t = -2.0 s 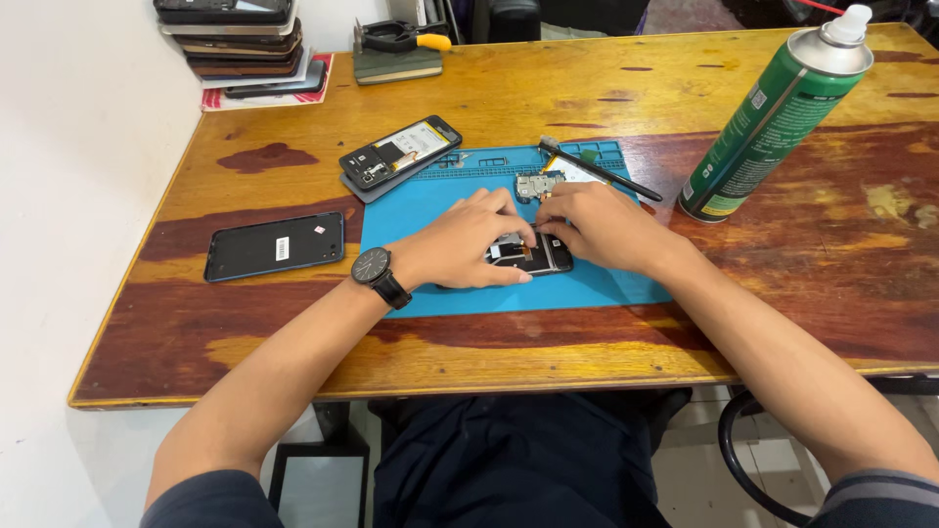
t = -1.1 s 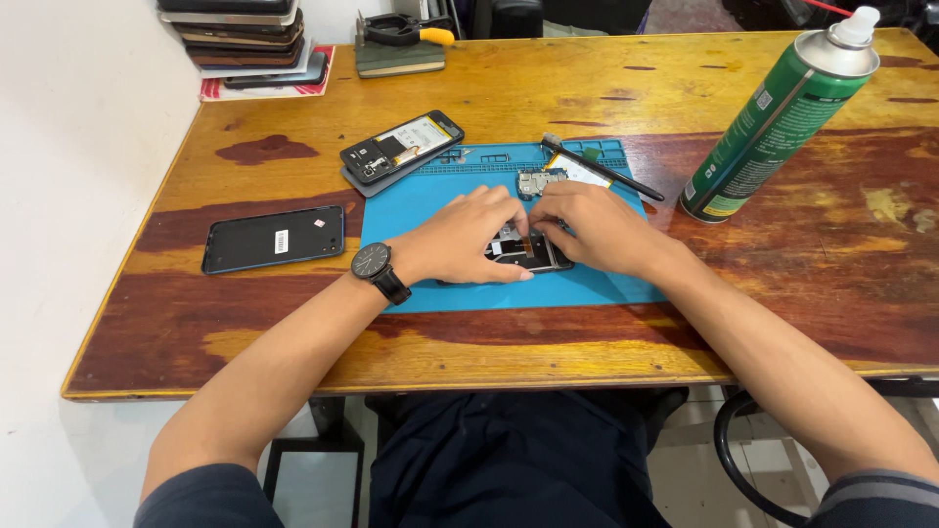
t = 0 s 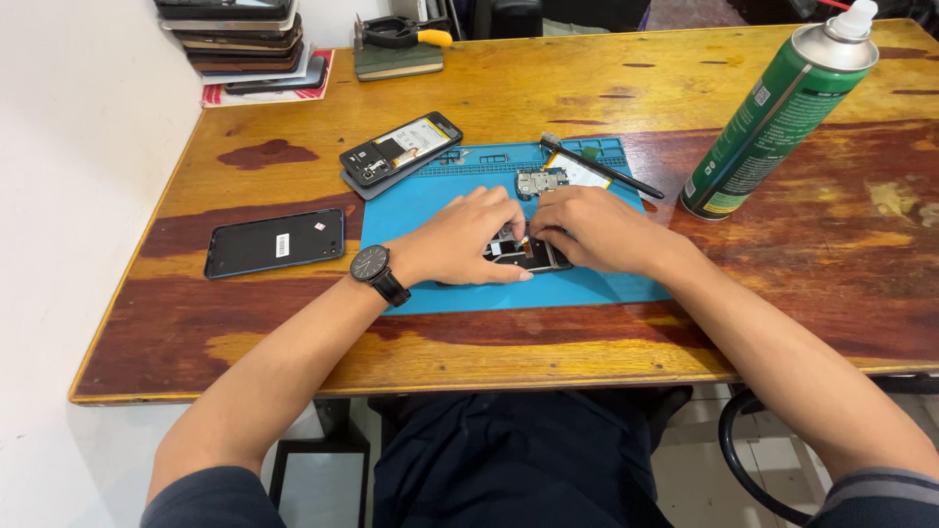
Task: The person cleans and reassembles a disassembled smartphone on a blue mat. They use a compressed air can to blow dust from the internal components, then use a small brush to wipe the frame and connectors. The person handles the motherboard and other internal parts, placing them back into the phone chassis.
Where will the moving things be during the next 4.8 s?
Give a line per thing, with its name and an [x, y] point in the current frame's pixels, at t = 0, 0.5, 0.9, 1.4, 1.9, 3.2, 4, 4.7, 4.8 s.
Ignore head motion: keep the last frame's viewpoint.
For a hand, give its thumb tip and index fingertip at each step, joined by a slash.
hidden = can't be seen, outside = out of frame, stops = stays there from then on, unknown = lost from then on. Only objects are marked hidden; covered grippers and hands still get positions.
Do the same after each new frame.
right hand: [545, 241]/[536, 235] [541, 234]/[535, 229] [545, 241]/[536, 237] [544, 234]/[537, 231] [547, 239]/[541, 238] [551, 219]/[546, 216] [548, 223]/[541, 219] [543, 235]/[536, 231] [543, 240]/[534, 236]

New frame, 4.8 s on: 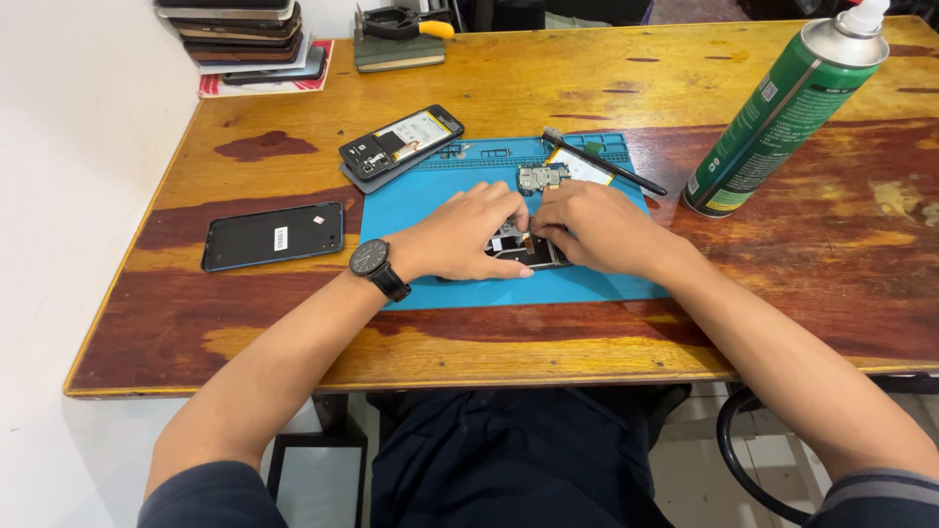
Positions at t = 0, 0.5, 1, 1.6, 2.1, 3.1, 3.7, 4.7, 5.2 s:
right hand: [546, 237]/[537, 233] [540, 233]/[535, 232] [544, 230]/[534, 233] [554, 235]/[531, 232] [557, 234]/[531, 229] [554, 208]/[542, 200] [545, 229]/[540, 223] [551, 231]/[545, 227] [561, 241]/[551, 239]

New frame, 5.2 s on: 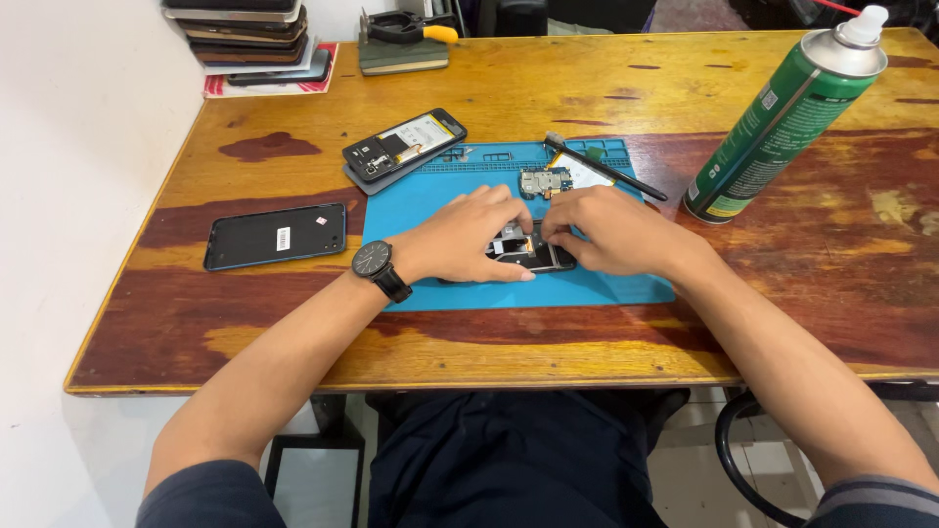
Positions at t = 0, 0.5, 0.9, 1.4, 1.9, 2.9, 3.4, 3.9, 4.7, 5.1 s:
green spray can with red straw: [779, 126] [779, 126] [779, 126] [779, 126] [779, 126] [779, 126] [779, 126] [767, 117] [645, 202] [643, 209]
small black brush: [606, 167] [606, 167] [606, 167] [599, 160] [593, 179] [593, 159] [549, 201] stops
open smartphone chassis: [509, 254] [509, 254] [509, 254] [509, 254] [502, 250] [471, 254] stops
left hand: [525, 281]/[524, 233] [526, 282]/[538, 226] [526, 281]/[535, 253] [528, 278]/[522, 245] [523, 280]/[521, 222] [486, 288]/[498, 243] [499, 236]/[474, 200] [494, 216]/[474, 211] [484, 282]/[480, 215] [484, 285]/[482, 216]
right hand: [562, 243]/[553, 241] [560, 218]/[553, 214] [591, 182]/[588, 173] [624, 180]/[626, 179] [620, 176]/[625, 169] [611, 168]/[617, 154] [568, 191]/[576, 164] [760, 66]/outside [628, 229]/[590, 155] [624, 236]/[583, 170]

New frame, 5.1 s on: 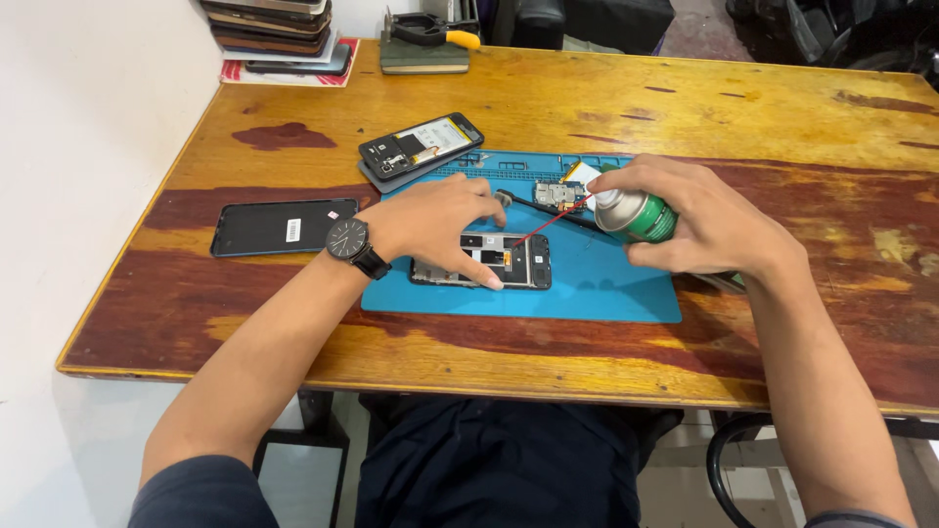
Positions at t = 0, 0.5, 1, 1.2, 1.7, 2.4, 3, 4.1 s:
green spray can with red straw: [660, 229] [663, 226] [676, 225] [675, 226] [674, 226] [673, 226] [735, 171] [753, 144]
right hand: [636, 254]/[600, 187] [638, 252]/[603, 185] [649, 247]/[618, 179] [647, 249]/[615, 182] [647, 248]/[614, 185] [646, 249]/[613, 184] [707, 153]/[760, 70] [640, 164]/[643, 138]

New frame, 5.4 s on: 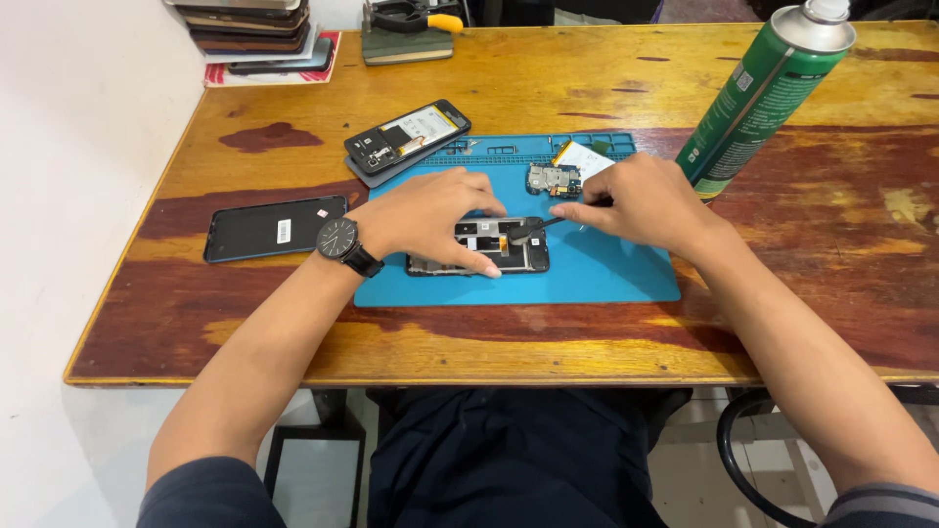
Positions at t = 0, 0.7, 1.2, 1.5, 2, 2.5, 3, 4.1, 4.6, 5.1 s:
small black brush: [566, 219] [564, 221] [552, 232] [526, 244] [539, 239] [554, 227] [555, 217] [556, 215] [559, 209] [548, 213]
left hand: [489, 280]/[496, 215] [489, 279]/[494, 217] [468, 293]/[484, 223] stops
right hand: [556, 215]/[595, 214] [555, 227]/[597, 211] [561, 229]/[600, 215] [539, 244]/[569, 235] [547, 236]/[581, 225] [559, 225]/[596, 215] [554, 218]/[594, 205] [555, 216]/[596, 207] [558, 210]/[602, 205] [550, 218]/[589, 214]

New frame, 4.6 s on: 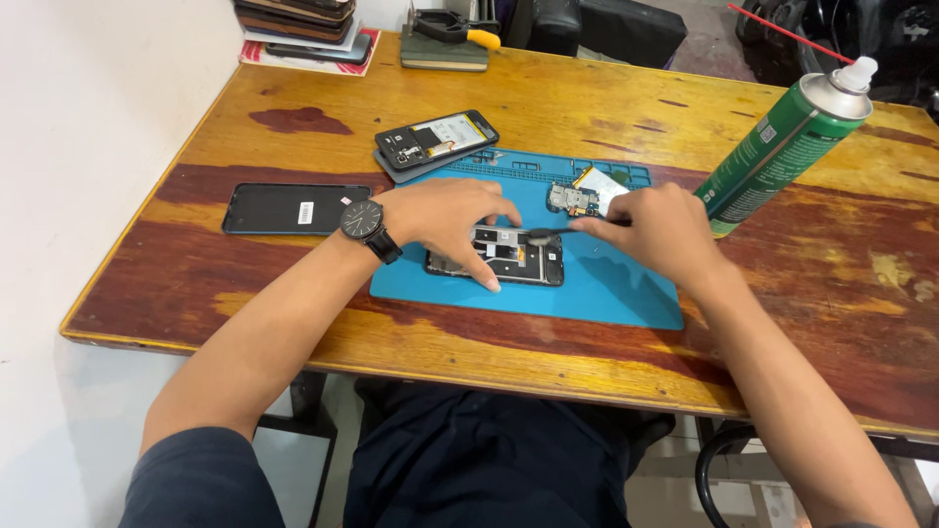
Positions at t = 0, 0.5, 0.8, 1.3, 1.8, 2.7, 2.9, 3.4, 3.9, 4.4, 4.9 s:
right hand: [577, 230]/[617, 231] [568, 237]/[604, 238] [568, 235]/[607, 234] [569, 242]/[605, 244] [575, 235]/[616, 237] [576, 242]/[614, 234] [572, 233]/[613, 225] [577, 244]/[615, 237] [574, 233]/[615, 234] [567, 246]/[606, 247] [579, 234]/[616, 232]

